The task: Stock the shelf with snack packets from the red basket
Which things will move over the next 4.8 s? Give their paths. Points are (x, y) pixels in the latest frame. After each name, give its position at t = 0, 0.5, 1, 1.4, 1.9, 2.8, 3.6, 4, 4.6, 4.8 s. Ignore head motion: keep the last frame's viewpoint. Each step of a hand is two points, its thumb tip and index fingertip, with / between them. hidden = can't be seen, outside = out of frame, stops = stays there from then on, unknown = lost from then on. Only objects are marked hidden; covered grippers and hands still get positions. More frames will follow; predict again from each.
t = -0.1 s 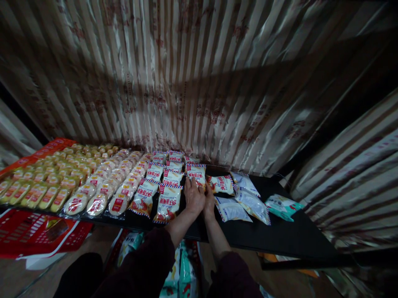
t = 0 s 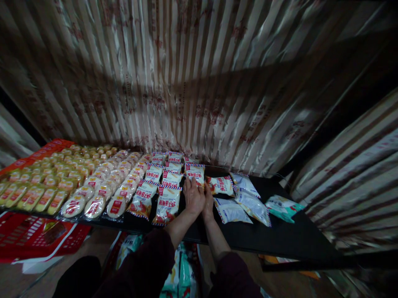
white and orange snack packet with striped edges: (233, 211) (233, 211) (233, 211) (233, 211) (228, 212) (211, 230) (206, 236) (221, 242) (211, 256) (201, 250)
right hand: (201, 188)/(203, 183) (197, 189)/(200, 182) (195, 192)/(194, 183) (203, 198)/(204, 185) (228, 213)/(227, 204) (205, 248)/(210, 226) (214, 256)/(209, 231) (233, 246)/(226, 236) (222, 249)/(217, 243) (213, 259)/(206, 245)

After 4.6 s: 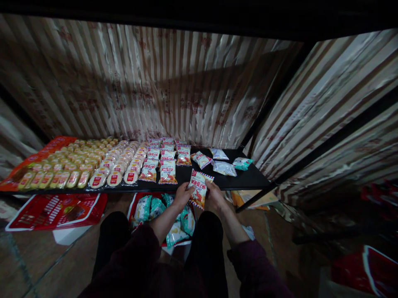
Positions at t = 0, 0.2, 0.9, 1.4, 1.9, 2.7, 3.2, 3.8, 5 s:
white and orange snack packet with striped edges: (200, 188) (193, 186) (185, 183) (182, 185) (185, 182) (181, 181) (183, 183) (183, 184) (196, 183)
left hand: (195, 186)/(194, 184) (190, 183)/(189, 183) (182, 181)/(181, 183) (176, 182)/(177, 186) (176, 184)/(178, 180) (185, 181)/(184, 179) (182, 182)/(181, 180) (183, 184)/(181, 180) (190, 191)/(191, 182)
right hand: (205, 179)/(202, 180) (200, 183)/(196, 183) (190, 189)/(189, 185) (188, 189)/(187, 185) (188, 189)/(191, 182) (180, 198)/(184, 183) (187, 198)/(185, 186) (185, 199)/(187, 186) (197, 190)/(201, 182)

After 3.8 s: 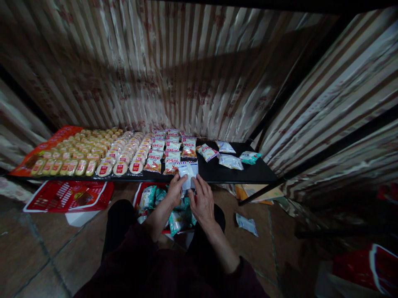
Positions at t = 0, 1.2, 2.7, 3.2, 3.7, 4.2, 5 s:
white and orange snack packet with striped edges: (188, 175) (202, 175) (194, 156) (192, 156) stops
left hand: (189, 175)/(187, 172) (196, 183)/(197, 174) (192, 168)/(189, 160) (192, 167)/(188, 159) (193, 169)/(187, 161) (194, 170)/(188, 161) (202, 174)/(202, 165)
right hand: (191, 190)/(192, 178) (203, 183)/(206, 174) (198, 162)/(199, 158) (196, 162)/(196, 159) (196, 161)/(196, 157) (197, 162)/(199, 159) (210, 161)/(209, 156)

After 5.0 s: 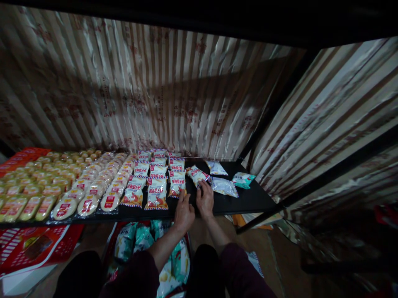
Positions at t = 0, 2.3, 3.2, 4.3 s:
white and orange snack packet with striped edges: (199, 177) (193, 219) (181, 228) (180, 217)
left hand: (190, 207)/(191, 194) (191, 225)/(188, 221) (177, 232)/(177, 224) (176, 224)/(175, 218)
right hand: (200, 189)/(198, 181) (195, 226)/(195, 219) (187, 230)/(187, 217) (182, 218)/(182, 213)

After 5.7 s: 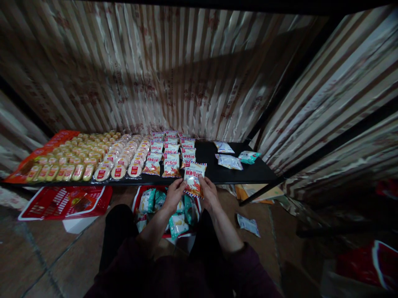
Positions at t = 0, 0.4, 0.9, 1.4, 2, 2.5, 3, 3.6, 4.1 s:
white and orange snack packet with striped edges: (193, 179) (190, 176) (191, 176) (190, 178) (190, 180) (193, 171) (190, 173) (185, 179) (188, 173)
left hand: (187, 181)/(188, 180) (186, 178)/(186, 179) (187, 179)/(187, 179) (184, 171)/(185, 173) (184, 170)/(182, 170) (188, 181)/(188, 173) (190, 177)/(188, 173) (186, 179)/(187, 176) (186, 180)/(185, 173)
right hand: (198, 175)/(196, 177) (195, 178)/(194, 174) (195, 178)/(196, 173) (193, 184)/(193, 176) (194, 184)/(194, 177) (195, 180)/(199, 172) unknown

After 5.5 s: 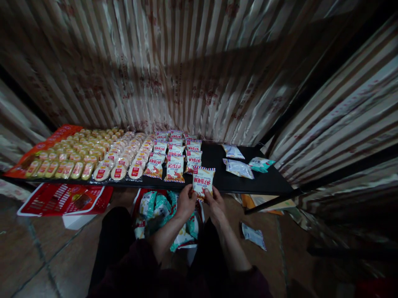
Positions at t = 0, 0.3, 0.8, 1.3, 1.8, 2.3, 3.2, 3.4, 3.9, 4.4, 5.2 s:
white and orange snack packet with striped edges: (203, 183) (200, 171) (196, 169) stops
left hand: (198, 194)/(195, 186) (197, 188)/(193, 176) (195, 184)/(194, 173) (195, 186)/(195, 174) (192, 181)/(190, 168) (181, 185)/(184, 174) (159, 172)/(159, 159) (162, 172)/(161, 158) (161, 168)/(161, 159) (165, 173)/(168, 161) (169, 176)/(170, 164)
right hand: (205, 189)/(207, 183) (203, 177)/(204, 172) (201, 175)/(201, 171) (200, 174)/(206, 169) (201, 168)/(206, 164) (193, 183)/(198, 172) (162, 160)/(163, 151) (161, 152)/(161, 146) (154, 148)/(155, 148) (172, 161)/(175, 154) (172, 167)/(175, 161)

